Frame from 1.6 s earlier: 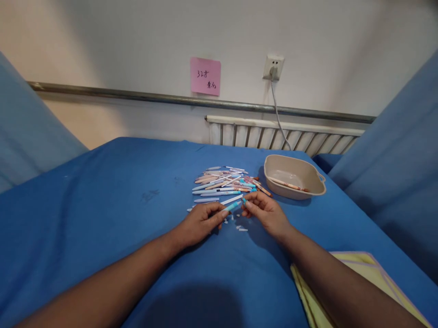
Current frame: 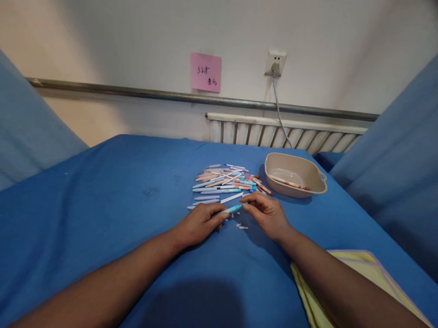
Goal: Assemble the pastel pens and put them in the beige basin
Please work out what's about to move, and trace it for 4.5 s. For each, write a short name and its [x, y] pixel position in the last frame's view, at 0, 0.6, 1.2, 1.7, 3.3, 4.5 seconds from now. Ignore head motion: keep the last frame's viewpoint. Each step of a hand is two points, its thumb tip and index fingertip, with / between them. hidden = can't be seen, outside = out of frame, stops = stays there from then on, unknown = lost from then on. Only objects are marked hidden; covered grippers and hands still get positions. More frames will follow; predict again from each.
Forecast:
light blue and turquoise pen: [230, 210] [234, 207] [234, 211] [233, 201] [292, 172] [286, 180]
small turquoise pen topper: [244, 204] [248, 198] [249, 202] [243, 191] [300, 176] hidden
left hand: [230, 214]/[228, 223] [232, 213]/[231, 216] [233, 216]/[231, 223] [233, 209]/[232, 215] [287, 173]/[285, 170] [204, 201]/[208, 200]
right hand: [243, 207]/[240, 203] [237, 212]/[239, 201] [242, 205]/[242, 207] [235, 218]/[236, 206] [241, 198]/[233, 195] [240, 205]/[232, 199]

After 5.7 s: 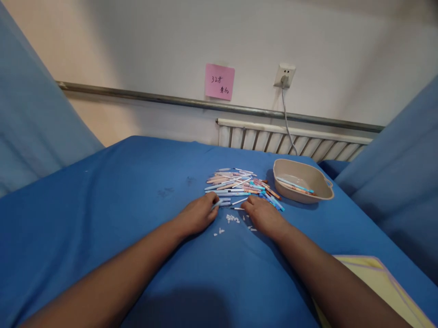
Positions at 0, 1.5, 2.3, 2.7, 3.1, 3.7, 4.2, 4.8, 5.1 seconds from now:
pale blue pen barrel: [220, 203] [212, 198] [221, 215] [224, 216] [226, 210] [228, 213] [226, 218] [244, 231] [243, 233]
white pen refill: [239, 209] [231, 212] [236, 224] [237, 225] [239, 222] [243, 218] [242, 222] [253, 231] [245, 217]
left hand: [219, 207]/[219, 205] [218, 199]/[216, 198] [234, 220]/[226, 224] [237, 219]/[230, 221] [234, 212]/[230, 218] [230, 213]/[230, 222] [231, 221]/[237, 221] [248, 236]/[256, 235] [247, 238]/[254, 242]
right hand: [249, 211]/[244, 211] [238, 214]/[233, 212] [244, 229]/[237, 228] [244, 230]/[236, 225] [244, 227]/[231, 221] [249, 222]/[239, 217] [248, 226]/[237, 223] [254, 215]/[243, 205] [253, 220]/[239, 206]

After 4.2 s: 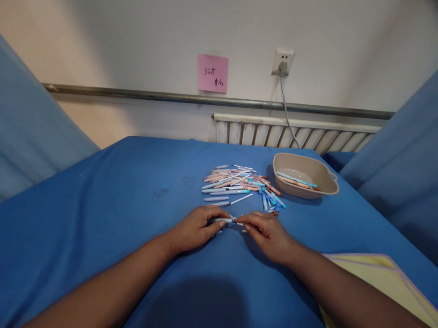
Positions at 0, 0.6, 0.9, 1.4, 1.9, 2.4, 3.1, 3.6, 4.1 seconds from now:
pale blue pen barrel: [222, 220] [241, 234] [240, 236] [221, 204] [219, 202] [214, 216] [219, 215] [226, 223] [232, 224]
white pen refill: [239, 223] [250, 234] [241, 219] [229, 196] [226, 192] [225, 195] [231, 199] [241, 214] hidden
blue upper pen section: hidden hidden hidden hidden hidden [264, 196] [261, 198] [258, 205] [251, 217]
left hand: [228, 223]/[234, 223] [246, 239]/[255, 237] [245, 242]/[253, 245] [227, 205]/[231, 202] [225, 203]/[226, 198] [224, 203]/[227, 202] [228, 208]/[230, 207] [235, 222]/[238, 221] [236, 228]/[241, 226]
right hand: [246, 227]/[234, 224] [251, 217]/[239, 206] [249, 224]/[235, 207] [261, 204]/[258, 203] [277, 193]/[274, 194] [263, 209]/[260, 206] [261, 205]/[257, 194] [258, 205]/[257, 200] [248, 220]/[250, 217]

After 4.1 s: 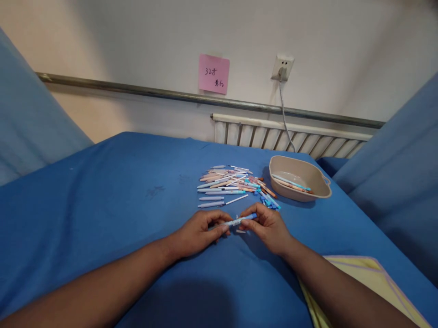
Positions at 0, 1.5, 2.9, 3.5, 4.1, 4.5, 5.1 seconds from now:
pale blue pen barrel: [227, 224] [222, 234] [224, 236] [219, 207] [196, 200] [206, 193] [217, 197]
blue upper pen section: [245, 218] [236, 232] [240, 239] [229, 204] [208, 178] [213, 183] [224, 190]
left hand: [231, 229]/[235, 227] [232, 238]/[238, 225] [230, 241]/[240, 227] [222, 211]/[222, 215] [206, 187]/[205, 195] [210, 190]/[209, 199] [218, 198]/[216, 206]
right hand: [242, 221]/[244, 218] [238, 234]/[239, 234] [233, 246]/[240, 250] [258, 208]/[261, 220] [278, 210]/[276, 210] [277, 212]/[278, 213] [242, 237]/[235, 235]

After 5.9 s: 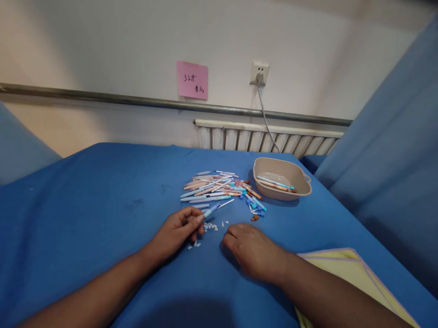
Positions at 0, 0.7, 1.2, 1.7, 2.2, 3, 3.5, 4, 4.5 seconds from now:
pale blue pen barrel: [205, 216] [213, 233] [214, 237] [213, 234] [213, 240] stops
blue upper pen section: [214, 209] [225, 225] [226, 229] [224, 226] [225, 232] stops
small white pen plunger: hidden [241, 218] [236, 220] [234, 220] [232, 227] [231, 226] [242, 212] [232, 228] [231, 227]
left hand: [207, 217]/[204, 222] [216, 234]/[214, 238] [218, 237]/[216, 240] [216, 236]/[214, 239] [219, 244]/[220, 247] stops
right hand: [234, 251]/[229, 252] [242, 211]/[239, 207] [239, 214]/[239, 211] [238, 219]/[241, 215] [232, 229]/[235, 228] [235, 226]/[232, 229] [246, 209]/[245, 212] [234, 224]/[238, 228] [237, 228]/[229, 227]

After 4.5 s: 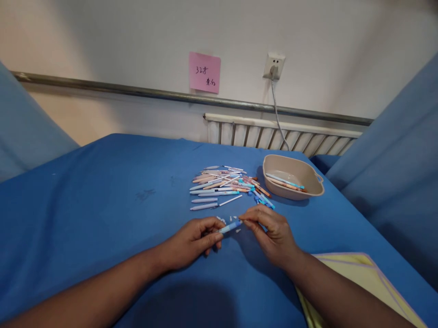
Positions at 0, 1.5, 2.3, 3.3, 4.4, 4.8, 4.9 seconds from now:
pale blue pen barrel: [222, 231] [215, 224] [214, 228] [218, 231] [218, 235] [219, 233] [221, 225]
blue upper pen section: [233, 225] [225, 218] [225, 221] [230, 225] [231, 230] [232, 224] [232, 215]
small white pen plunger: [241, 220] [234, 213] [235, 217] [239, 222] hidden hidden hidden
orange-brown pen topper: hidden [262, 210] [246, 216] [246, 219] [240, 228] [242, 217] [242, 207]
left hand: [226, 236]/[227, 237] [224, 230]/[224, 231] [224, 231]/[225, 233] [225, 235]/[227, 238] [227, 239]/[231, 246] [230, 236]/[230, 234] [231, 227]/[229, 228]
right hand: [247, 222]/[239, 221] [262, 213]/[260, 212] [250, 219]/[246, 216] [251, 220]/[243, 217] [241, 231]/[239, 227] [229, 258]/[228, 224] [228, 256]/[226, 233]

